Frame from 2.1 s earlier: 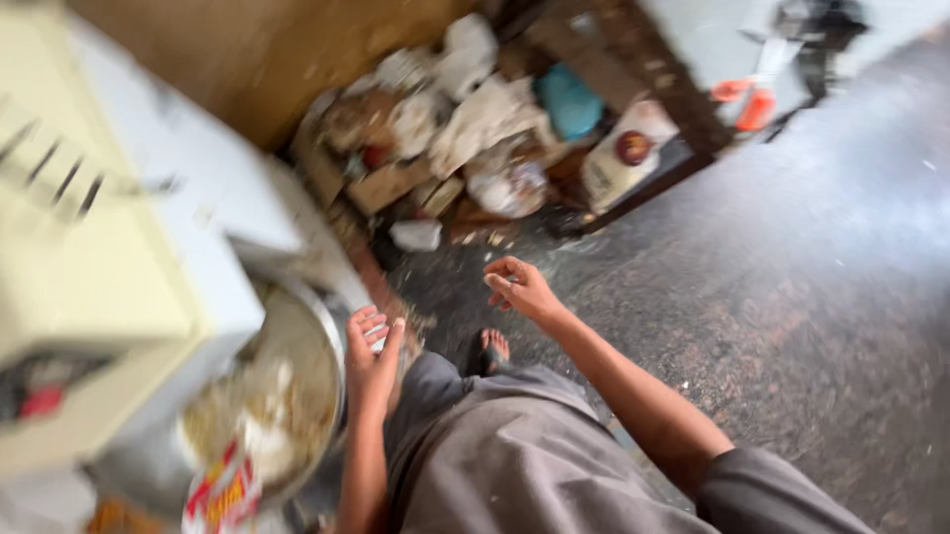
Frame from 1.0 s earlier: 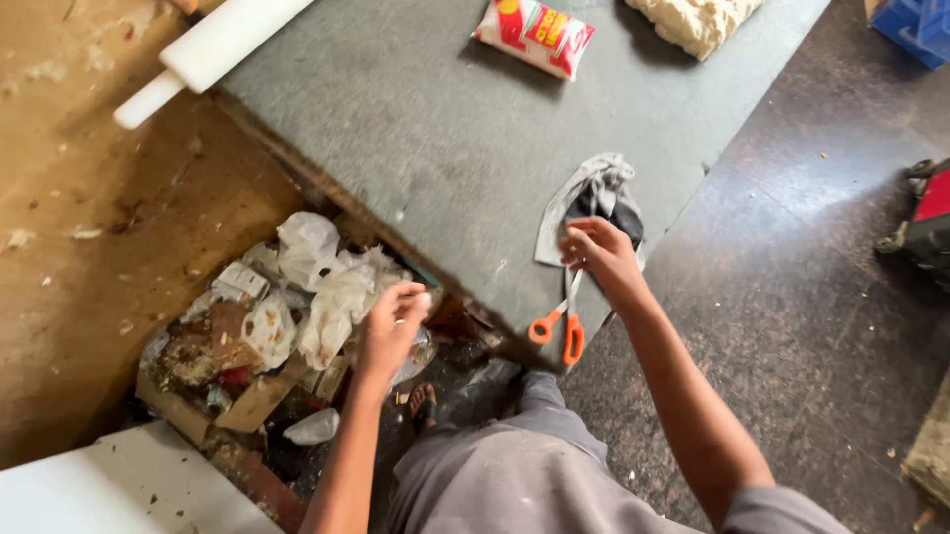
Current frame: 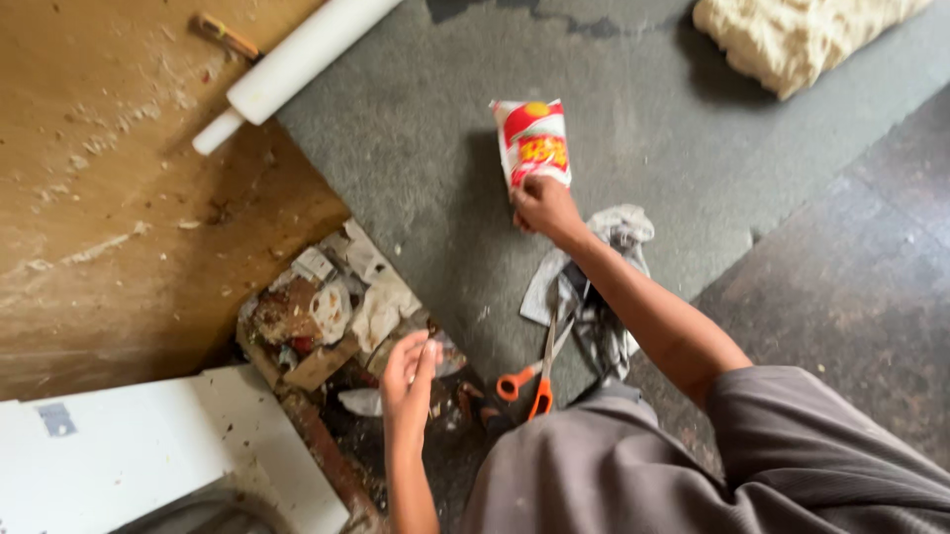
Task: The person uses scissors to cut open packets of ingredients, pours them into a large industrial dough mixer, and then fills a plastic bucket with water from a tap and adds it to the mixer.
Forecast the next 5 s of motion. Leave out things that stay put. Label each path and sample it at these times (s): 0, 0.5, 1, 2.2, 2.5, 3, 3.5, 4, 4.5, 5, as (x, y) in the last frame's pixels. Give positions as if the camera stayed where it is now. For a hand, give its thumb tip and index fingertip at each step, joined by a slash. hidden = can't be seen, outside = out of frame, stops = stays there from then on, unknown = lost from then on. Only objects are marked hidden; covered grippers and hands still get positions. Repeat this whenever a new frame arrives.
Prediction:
orange-handled scissors: (540, 368) (540, 368) (560, 377) (647, 403) (653, 471) (762, 460) outside outside outside outside
red and white oil packet: (533, 145) (491, 316) (504, 306) (515, 313) (515, 313) (515, 313) hidden hidden hidden hidden
left hand: (431, 346)/(428, 335) (448, 329)/(440, 320) (499, 326)/(477, 286) (545, 362)/(539, 350) (647, 468)/(649, 462) (765, 442)/(751, 463) outside outside outside outside
right hand: (513, 191)/(515, 202) (542, 373)/(554, 372) (564, 402)/(581, 393) (657, 431)/(639, 399) (666, 498)/(651, 472) outside outside outside outside unknown

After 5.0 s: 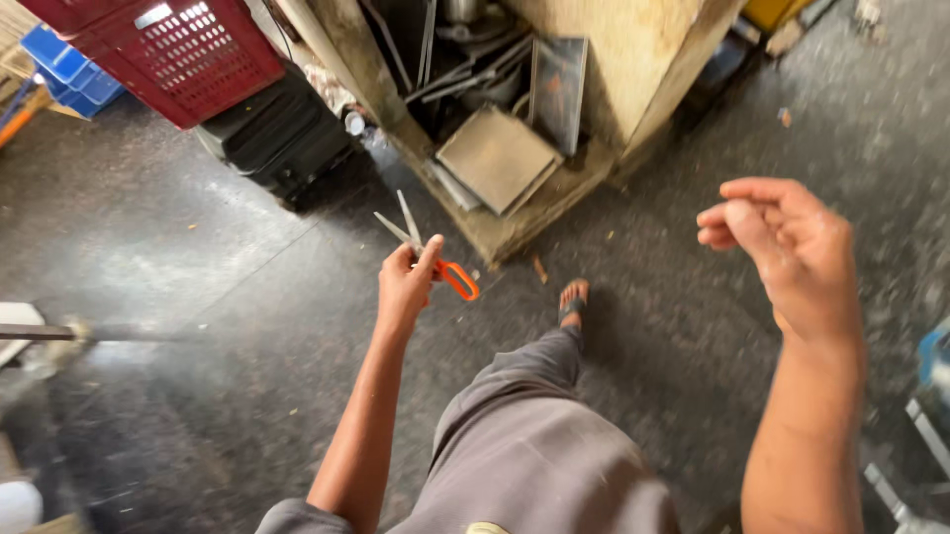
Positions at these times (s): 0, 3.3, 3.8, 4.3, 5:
orange-handled scissors: (427, 255) hidden (36, 495) outside outside
left hand: (437, 239)/(432, 265) (182, 35)/(220, 100) outside/(76, 469) outside outside
right hand: (736, 208)/(730, 190) outside (130, 278)/(54, 280) outside outside

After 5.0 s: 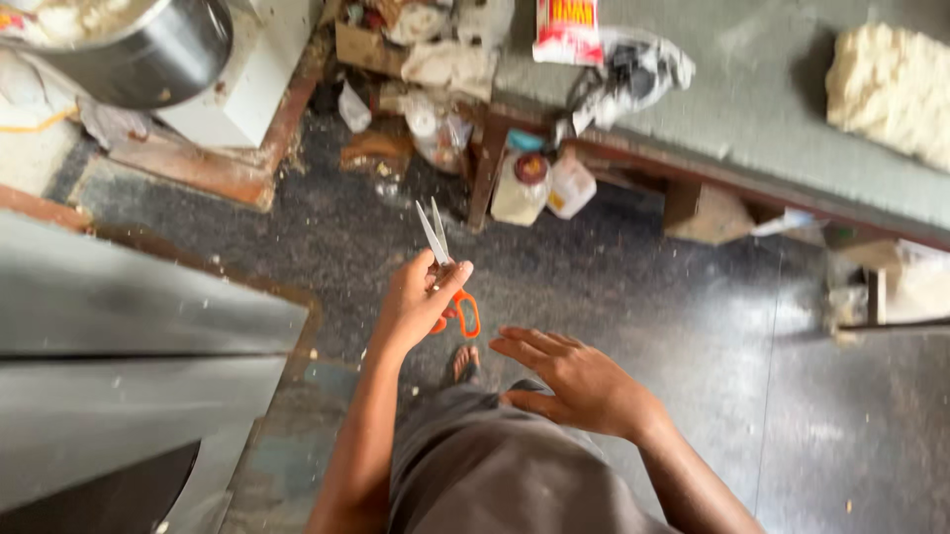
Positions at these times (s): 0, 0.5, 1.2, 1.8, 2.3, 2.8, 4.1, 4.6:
orange-handled scissors: (448, 271) (428, 116) outside (648, 46) (626, 26) (623, 14) (616, 40) (609, 9)
red and white oil packet: (568, 28) (568, 28) (568, 28) (571, 68) (567, 85) outside outside outside
left hand: (468, 264)/(458, 271) (450, 109)/(451, 129) outside (601, 1)/(591, 0) (589, 23)/(577, 27) outside outside outside
right hand: (503, 396)/(494, 335) (456, 144)/(447, 110) outside (614, 45)/(656, 47) (592, 34)/(625, 30) (589, 29)/(629, 13) (596, 73)/(631, 40) (595, 38)/(625, 3)

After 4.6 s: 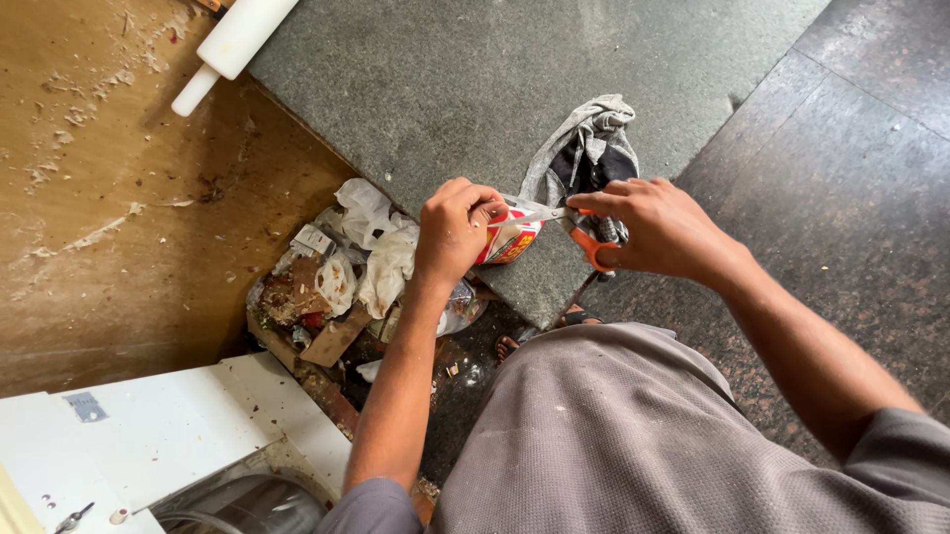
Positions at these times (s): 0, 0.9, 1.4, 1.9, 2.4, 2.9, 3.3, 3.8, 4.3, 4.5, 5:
orange-handled scissors: (572, 221) (548, 226) (537, 229) (533, 232) (541, 230) (538, 235) (561, 233) (592, 210) (571, 183) (559, 178) (538, 207)
red and white oil packet: (508, 234) (513, 243) (514, 245) (518, 245) (517, 244) (522, 247) (520, 239) (506, 239) (495, 244) (489, 259) (472, 308)
left hand: (495, 201)/(494, 200) (509, 216)/(505, 215) (515, 213)/(510, 211) (525, 214)/(517, 208) (518, 208)/(510, 208) (528, 212)/(523, 211) (513, 197)/(509, 199) (484, 192)/(461, 196) (465, 216)/(432, 230) (456, 230)/(425, 248) (422, 295)/(407, 329)
right hand: (601, 256)/(573, 200) (586, 256)/(541, 207) (570, 254)/(542, 209) (559, 265)/(540, 210) (565, 279)/(556, 214) (553, 276)/(541, 219) (565, 275)/(559, 209) (605, 253)/(612, 190) (594, 192)/(588, 173) (580, 186)/(573, 168) (565, 233)/(563, 217)

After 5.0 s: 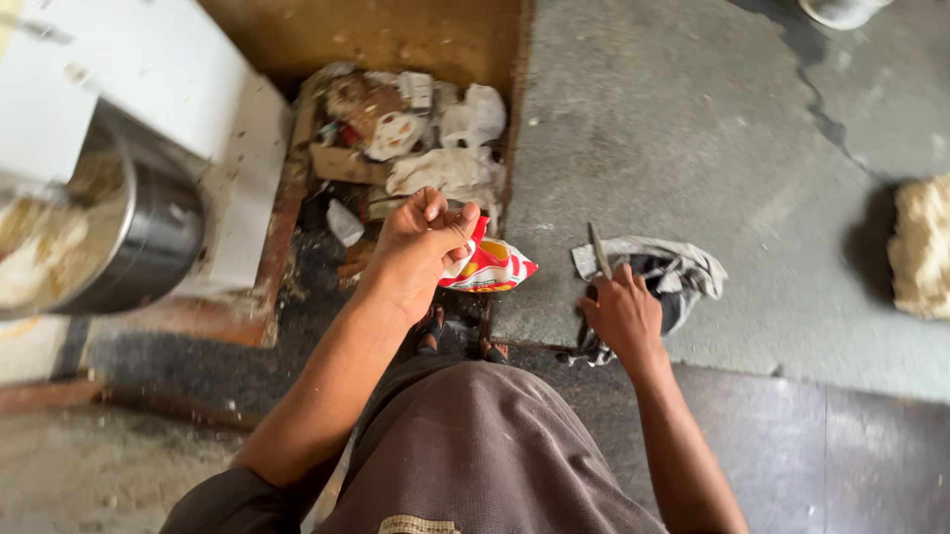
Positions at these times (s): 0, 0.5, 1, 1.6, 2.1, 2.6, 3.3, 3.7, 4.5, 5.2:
orange-handled scissors: (603, 264) (556, 313) hidden hidden hidden hidden hidden hidden hidden hidden
red and white oil packet: (487, 264) (366, 292) (149, 299) outside outside outside outside outside outside outside
left hand: (471, 214)/(433, 220) (343, 257)/(315, 278) (116, 274)/(130, 305) outside outside outside outside outside outside outside
right hand: (581, 301)/(593, 291) (419, 370)/(413, 355) (242, 357)/(240, 344) (138, 332)/(139, 337) (65, 266)/(69, 284) (22, 281)/(17, 299) outside outside outside outside

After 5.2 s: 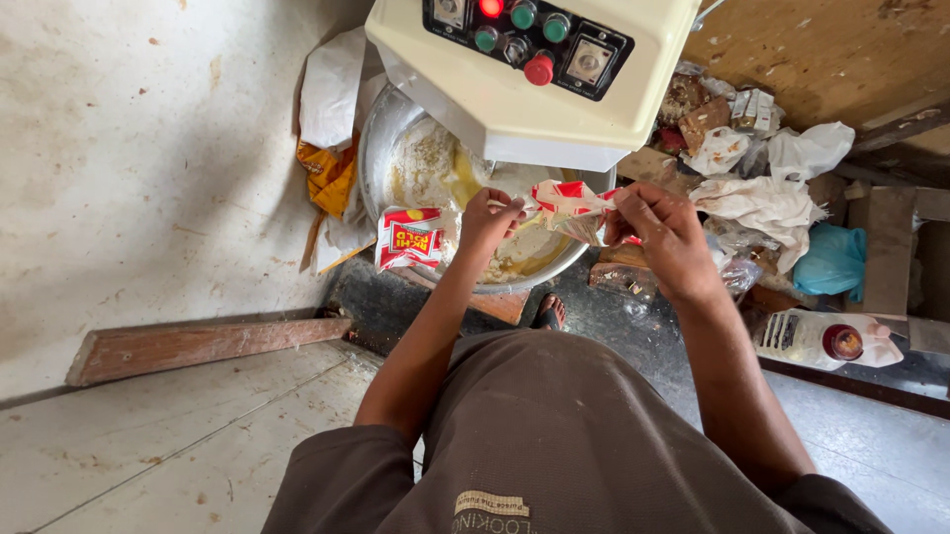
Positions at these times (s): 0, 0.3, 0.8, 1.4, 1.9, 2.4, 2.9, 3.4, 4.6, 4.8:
red and white oil packet: (572, 208) (551, 213) (545, 225) (550, 235) (546, 219) (520, 213) (509, 211) (525, 207) (511, 204) (502, 211)
red and white oil packet: (410, 239) (410, 239) (410, 239) (413, 236) (425, 215) (483, 252) (496, 236) (501, 226) (460, 242) (448, 264)
left hand: (519, 201)/(510, 202) (518, 226)/(520, 226) (479, 231)/(477, 229) (391, 243)/(388, 250) (402, 207)/(395, 212) (455, 239)/(446, 214) (479, 213)/(476, 216) (480, 194)/(478, 199) (446, 257)/(448, 231) (435, 280)/(435, 250)
right hand: (624, 197)/(611, 221) (593, 221)/(586, 241) (579, 241)/(575, 253) (587, 246)/(579, 259) (580, 234)/(573, 246) (558, 238)/(556, 250) (550, 246)/(549, 258) (567, 244)/(563, 252) (560, 213)/(547, 213) (552, 222)/(543, 221)

